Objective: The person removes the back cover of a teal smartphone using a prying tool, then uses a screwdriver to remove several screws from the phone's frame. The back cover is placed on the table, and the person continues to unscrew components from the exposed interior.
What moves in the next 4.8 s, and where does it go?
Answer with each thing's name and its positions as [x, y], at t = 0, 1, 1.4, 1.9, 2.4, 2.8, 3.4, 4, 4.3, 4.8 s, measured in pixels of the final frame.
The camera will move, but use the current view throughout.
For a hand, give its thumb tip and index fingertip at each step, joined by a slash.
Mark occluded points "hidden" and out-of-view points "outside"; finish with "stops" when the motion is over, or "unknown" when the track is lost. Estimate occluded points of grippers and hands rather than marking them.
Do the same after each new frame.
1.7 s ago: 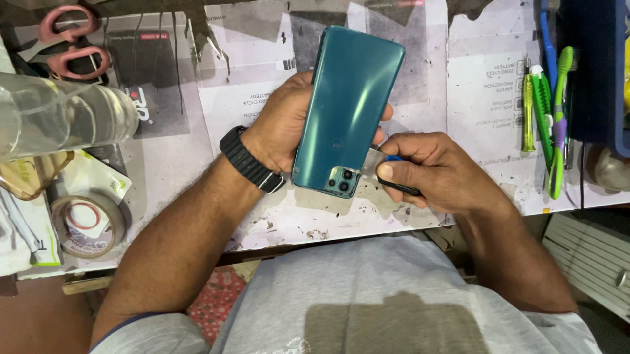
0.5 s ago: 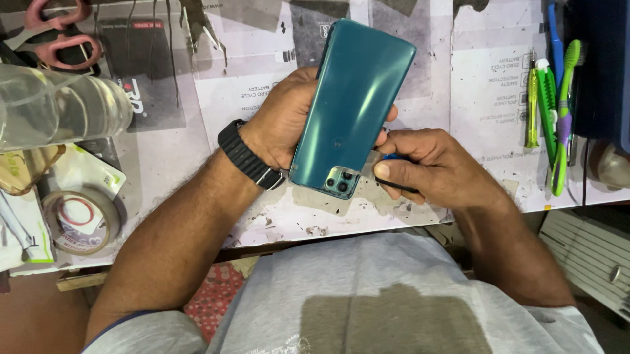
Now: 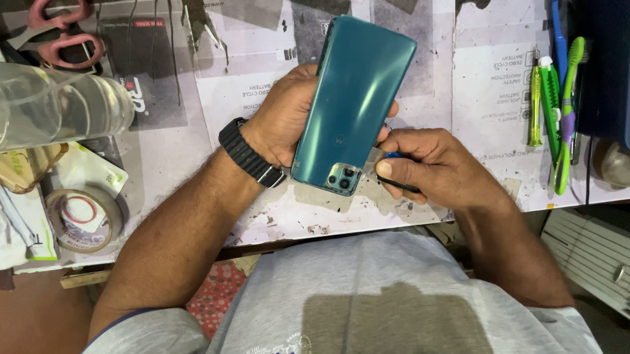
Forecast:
teal smartphone: [352, 105] [305, 56] [304, 52] [306, 52] [298, 51] [307, 46] [312, 49] [304, 46] [311, 52] [317, 48]
phone back cover, teal outside and black inside: [352, 105] [305, 56] [304, 52] [306, 52] [298, 51] [306, 46] [302, 53] [294, 51] [302, 56] outside
metal pry tool with black and blue handle: [387, 168] [364, 184] [360, 189] [361, 190] [357, 183] [367, 174] [379, 172] [446, 164] [509, 163] hidden
left hand: [349, 70]/[381, 83] [294, 23]/[339, 11] [297, 24]/[335, 8] [294, 22]/[337, 6] [283, 18]/[325, 1] [288, 15]/outside [292, 10]/outside [280, 9]/outside [285, 17]/outside [301, 24]/[330, 1]
right hand: [385, 165]/[379, 175] [374, 185]/[368, 193] [366, 182]/[357, 192] [353, 164]/[343, 172] [357, 157]/[343, 161] [363, 143]/[350, 151] [372, 145]/[360, 156] [434, 168]/[443, 149] [362, 169]/[411, 114] [408, 114]/[416, 105]

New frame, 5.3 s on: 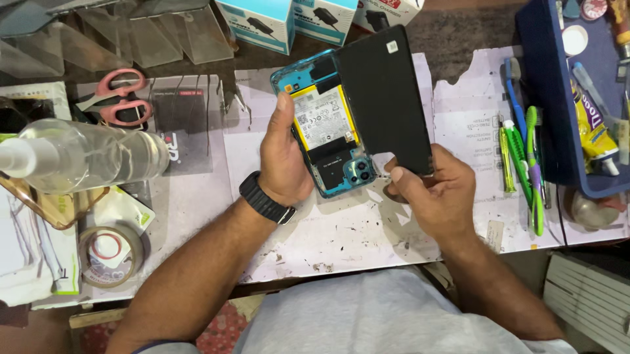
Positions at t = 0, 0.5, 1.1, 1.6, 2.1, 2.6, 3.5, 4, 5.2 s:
teal smartphone: [324, 124] [328, 127] [324, 126] [326, 128] [319, 128] [340, 144] [355, 231] [355, 231] [338, 221]
phone back cover, teal outside and black inside: [386, 100] [392, 106] [408, 111] [411, 112] [466, 102] [455, 96] [427, 145] [268, 207] [210, 209]
metal pry tool with black and blue handle: hidden hidden hidden hidden hidden hidden hidden [450, 210] [432, 214]
left hand: [280, 94]/[333, 83] [316, 106]/[343, 96] [306, 99]/[345, 95] [305, 99]/[343, 98] [302, 97]/[340, 100] [344, 125]/[356, 130] [365, 183]/[368, 189] [217, 185]/[244, 173] [315, 256]/[303, 232]
right hand: [398, 169]/[396, 160] [413, 158]/[407, 160] [417, 163]/[415, 172] [418, 165]/[416, 175] [463, 151]/[456, 154] [460, 156]/[457, 162] [393, 205]/[392, 191] [455, 215]/[458, 190] [356, 257]/[372, 189]

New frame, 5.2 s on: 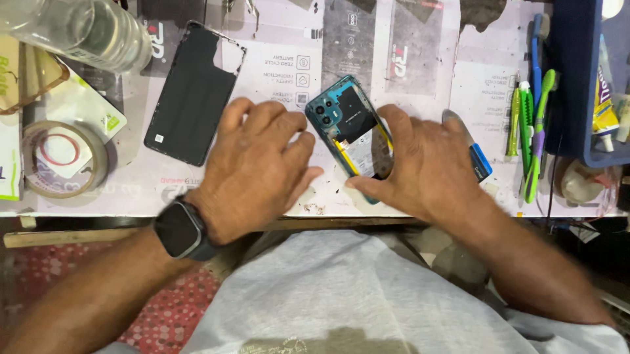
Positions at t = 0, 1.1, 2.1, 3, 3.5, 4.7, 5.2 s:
yellow-green precision screwdriver: [513, 120] [506, 104] [350, 140] [443, 131] [447, 131] [442, 105] [438, 103]
left hand: [316, 174]/[308, 144] [327, 204]/[331, 132] [206, 138]/[156, 94] [255, 309]/[256, 323] [344, 184]/[352, 132] [316, 226]/[339, 156] [316, 226]/[339, 156]
right hand: [354, 186]/[387, 115] [498, 132]/[520, 115] [351, 171]/[338, 160] [413, 159]/[438, 149] [435, 145]/[453, 129] [438, 94]/[488, 65] [432, 90]/[480, 61]

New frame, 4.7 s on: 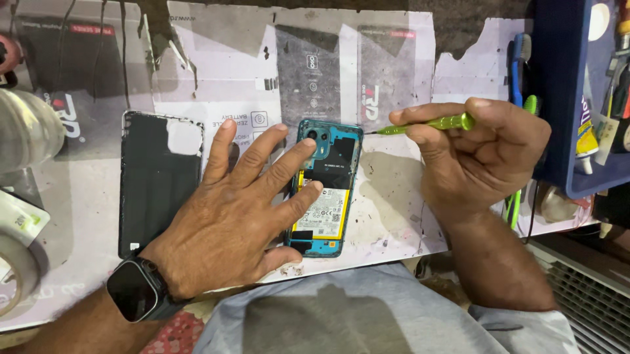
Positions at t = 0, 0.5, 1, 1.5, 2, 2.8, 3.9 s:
yellow-green precision screwdriver: [423, 126] [417, 122] [384, 142] [374, 144] [417, 138] [496, 130] [562, 142]
left hand: [293, 265]/[313, 189] [293, 265]/[313, 189] [291, 265]/[309, 189] [291, 270]/[312, 189] [288, 269]/[311, 189] [288, 204]/[262, 189] [255, 128]/[241, 132]
right hand: [421, 128]/[480, 106] [414, 124]/[472, 101] [385, 138]/[411, 126] [371, 153]/[397, 128] [416, 138]/[473, 114] [504, 114]/[537, 86] [484, 149]/[504, 143]

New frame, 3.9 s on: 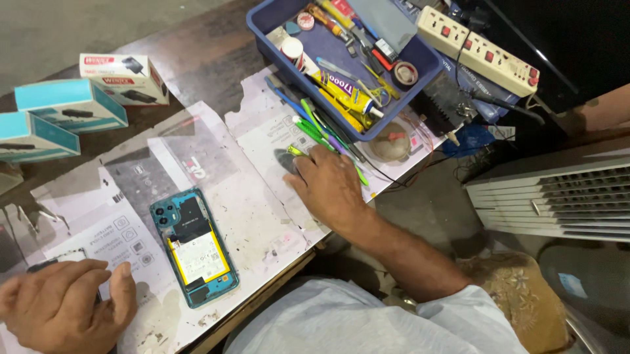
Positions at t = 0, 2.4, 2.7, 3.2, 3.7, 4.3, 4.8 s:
yellow-green precision screwdriver: [298, 153] [306, 171] stops
red and yellow screwdriver: [325, 20] hidden [361, 229] [329, 248] [498, 111] [454, 108] [485, 143]
bunch of metal screwdriver bits: [466, 106] [466, 106] [466, 106] [466, 106] [466, 106] [445, 118] [440, 154]
left hand: [118, 268]/[105, 277] [163, 324]/[159, 338] [155, 334]/[135, 338] [306, 278]/[300, 268] [321, 276]/[317, 259] [319, 274]/[317, 255] [314, 284]/[310, 263]
right hand: [288, 179]/[299, 167] [398, 65]/[407, 53] [356, 234]/[367, 212] [327, 256]/[325, 234] [459, 119]/[468, 111] [442, 119]/[454, 106] [446, 159]/[446, 140]

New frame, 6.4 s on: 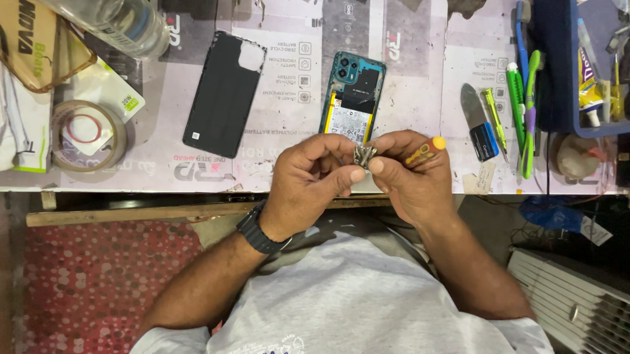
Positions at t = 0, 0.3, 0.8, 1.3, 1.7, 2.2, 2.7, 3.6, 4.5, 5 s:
red and yellow screwdriver: [421, 153] [416, 152] [410, 153] [406, 155] [397, 160] [390, 158] [400, 160] [408, 149] [413, 145] [403, 147]
bunch of metal screwdriver bits: [363, 155] [358, 162] [353, 166] [348, 164] [347, 167] [349, 168] [346, 170] hidden [306, 169] [307, 167]
left hand: [359, 174]/[357, 152] [358, 184]/[359, 143] [363, 182]/[360, 149] [357, 181]/[351, 149] [353, 181]/[349, 154] [354, 183]/[351, 159] [352, 181]/[348, 159] [347, 170]/[347, 156] [339, 156]/[338, 158] [346, 148]/[343, 154]
right hand: [377, 161]/[378, 147] [371, 163]/[372, 149] [369, 161]/[369, 153] [365, 162]/[363, 154] [360, 166]/[359, 167] [359, 168]/[359, 170] [362, 164]/[359, 165] [360, 165]/[361, 156] [403, 151]/[423, 126] [388, 152]/[415, 132]

